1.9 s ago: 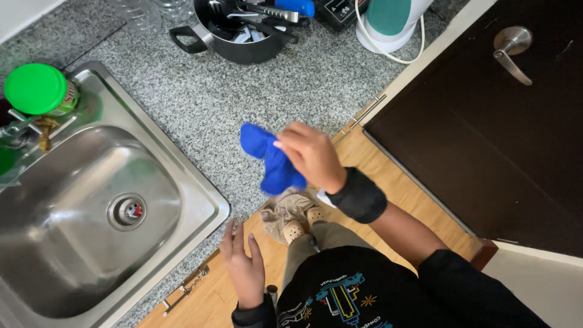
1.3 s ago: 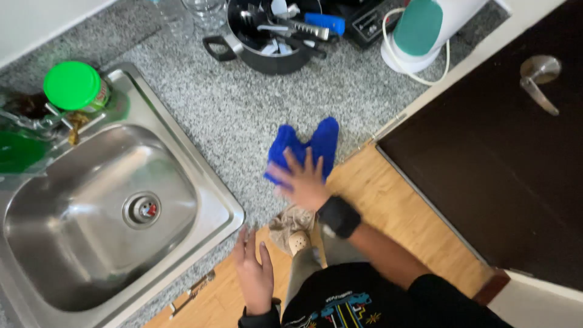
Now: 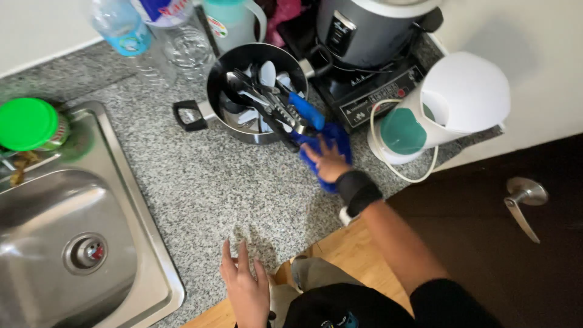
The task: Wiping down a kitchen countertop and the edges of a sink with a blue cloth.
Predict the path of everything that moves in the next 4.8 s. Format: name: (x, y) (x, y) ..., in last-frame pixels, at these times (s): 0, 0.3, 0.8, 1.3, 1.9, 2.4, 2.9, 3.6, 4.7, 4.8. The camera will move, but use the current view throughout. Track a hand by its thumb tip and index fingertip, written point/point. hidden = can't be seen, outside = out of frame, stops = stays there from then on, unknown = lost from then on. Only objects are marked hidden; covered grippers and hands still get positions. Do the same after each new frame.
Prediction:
blue cloth: (327, 152) (321, 139) (269, 169) (196, 137) (170, 164) (136, 97) (124, 116) (179, 215) (242, 246) (242, 250)
left hand: (256, 258)/(242, 239) (239, 271)/(223, 255) (184, 306)/(165, 293) (149, 317)/(130, 300) (177, 269)/(148, 249) (222, 257)/(200, 238) (228, 252)/(211, 235) (159, 311)/(129, 290) (233, 304)/(226, 295) (239, 303)/(234, 295)
right hand: (319, 165)/(301, 144) (317, 141)/(304, 125) (270, 192)/(242, 176) (203, 158)/(172, 150) (176, 186)/(143, 171) (140, 123)/(109, 105) (110, 139)/(96, 128) (174, 239)/(165, 234) (248, 279)/(224, 283) (249, 281)/(228, 286)

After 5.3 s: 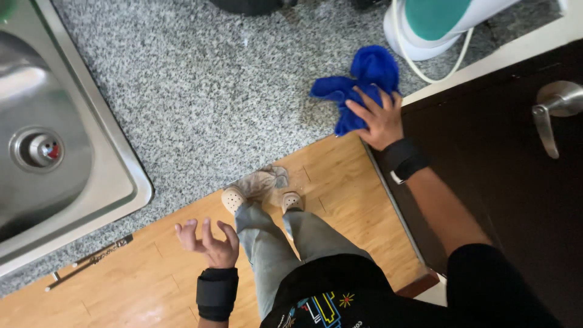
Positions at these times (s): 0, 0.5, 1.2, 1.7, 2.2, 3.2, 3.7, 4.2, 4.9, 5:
blue cloth: (362, 87) (294, 120) (420, 74) (291, 123) (187, 178) (326, 137) (306, 139) (349, 114) (313, 144) (295, 155)
left hand: (216, 222)/(210, 218) (268, 201)/(262, 181) (307, 183)/(308, 158) (221, 230)/(211, 212) (167, 287)/(146, 276) (253, 230)/(240, 209) (281, 209)/(263, 195) (281, 224)/(266, 209) stops
right hand: (348, 131)/(343, 107) (293, 152)/(277, 141) (419, 107)/(413, 81) (281, 160)/(265, 142) (198, 210)/(172, 209) (348, 131)/(333, 115) (321, 123)/(303, 116) (330, 121)/(339, 111) (308, 158)/(306, 155) (293, 174)/(285, 170)

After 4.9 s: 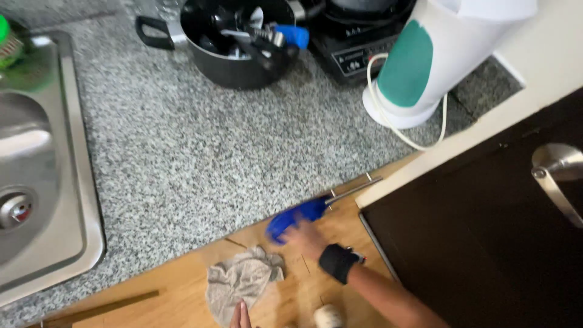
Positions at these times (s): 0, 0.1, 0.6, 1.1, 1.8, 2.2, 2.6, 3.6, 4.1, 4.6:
blue cloth: (296, 217) (277, 229) (329, 201) (308, 207) (377, 172) (399, 169) (312, 210) (418, 159) (316, 198) (305, 208)
left hand: (251, 311)/(236, 295) (253, 309)/(238, 293) (293, 283)/(277, 263) (320, 252)/(309, 228) (336, 248)/(326, 227) (320, 268)/(310, 249) (287, 290)/(274, 273) (307, 275)/(294, 255) (293, 285)/(277, 268) (287, 302)/(268, 286)
right hand: (291, 232)/(289, 229) (273, 250)/(265, 245) (335, 206)/(327, 201) (326, 210)/(314, 203) (385, 167)/(390, 158) (379, 182)/(381, 177) (293, 211)/(292, 209) (394, 177)/(388, 172) (316, 202)/(308, 196) (283, 222)/(277, 219)

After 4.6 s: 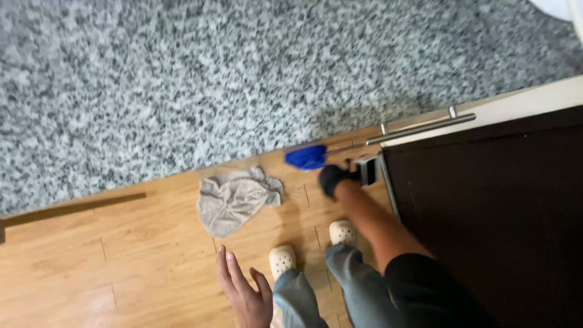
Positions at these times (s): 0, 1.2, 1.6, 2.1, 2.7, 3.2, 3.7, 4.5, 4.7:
blue cloth: (306, 158) (455, 112) (363, 134) (467, 134) (263, 162) (308, 147) (306, 302) outside outside
left hand: (250, 270)/(229, 253) (299, 240)/(290, 216) (295, 236)/(285, 211) (303, 222)/(299, 193) (246, 249)/(226, 224) (199, 290)/(170, 270) (281, 322)/(264, 270) outside outside
right hand: (276, 167)/(271, 161) (412, 117)/(439, 101) (353, 125)/(362, 113) (400, 139)/(406, 126) (240, 176)/(233, 163) (305, 166)/(298, 157) (325, 289)/(324, 270) outside/(391, 319) outside/(352, 308)

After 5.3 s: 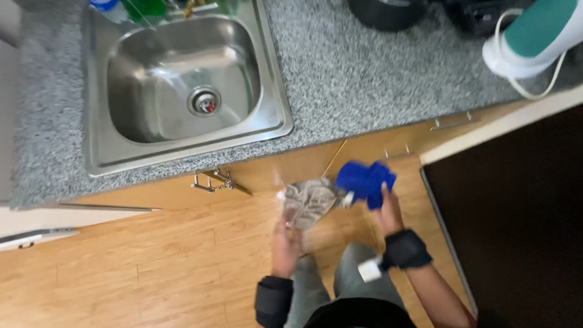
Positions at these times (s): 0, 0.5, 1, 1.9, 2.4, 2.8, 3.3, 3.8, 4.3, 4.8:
blue cloth: (366, 182) (308, 168) (277, 188) (305, 183) (321, 180) (291, 182) (319, 164) (362, 166) (334, 259) (273, 294)
left hand: (299, 232)/(291, 211) (243, 230)/(238, 213) (243, 219)/(238, 203) (261, 212)/(258, 197) (279, 200)/(279, 184) (268, 207)/(268, 191) (273, 211)/(274, 194) (280, 220)/(282, 200) (317, 271)/(320, 236) (252, 303)/(259, 284)
right hand: (381, 184)/(370, 179) (286, 174)/(307, 162) (289, 190)/(287, 182) (314, 190)/(310, 187) (332, 183)/(327, 181) (307, 182)/(302, 177) (337, 170)/(335, 167) (373, 182)/(365, 163) (351, 267)/(342, 239) (284, 310)/(263, 275)

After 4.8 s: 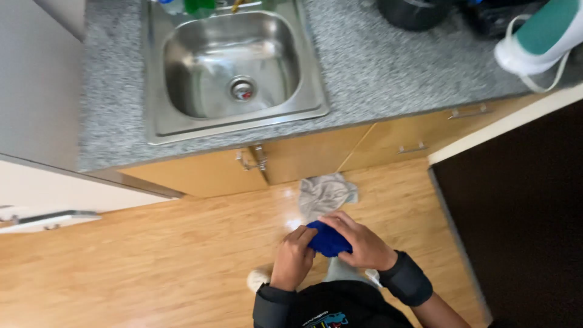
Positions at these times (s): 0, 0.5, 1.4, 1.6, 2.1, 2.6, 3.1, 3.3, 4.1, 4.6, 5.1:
blue cloth: (328, 239) (249, 237) (248, 136) (196, 145) (86, 171) (127, 175) (99, 159) (99, 169) (166, 135) (173, 140) (225, 143)
left hand: (307, 248)/(314, 231) (229, 236)/(236, 221) (100, 152)/(105, 144) (80, 155)/(88, 145) (57, 169)/(60, 164) (60, 176)/(63, 167) (78, 181)/(80, 160) (72, 175)/(74, 156) (85, 158)/(95, 143) (120, 136)/(128, 123) (136, 136)/(144, 120)
right hand: (339, 251)/(321, 220) (266, 248)/(255, 214) (234, 149)/(242, 142) (179, 164)/(188, 157) (74, 194)/(68, 177) (119, 196)/(109, 172) (78, 179)/(69, 151) (88, 192)/(78, 167) (150, 148)/(150, 122) (158, 159)/(149, 131) (215, 159)/(205, 143)

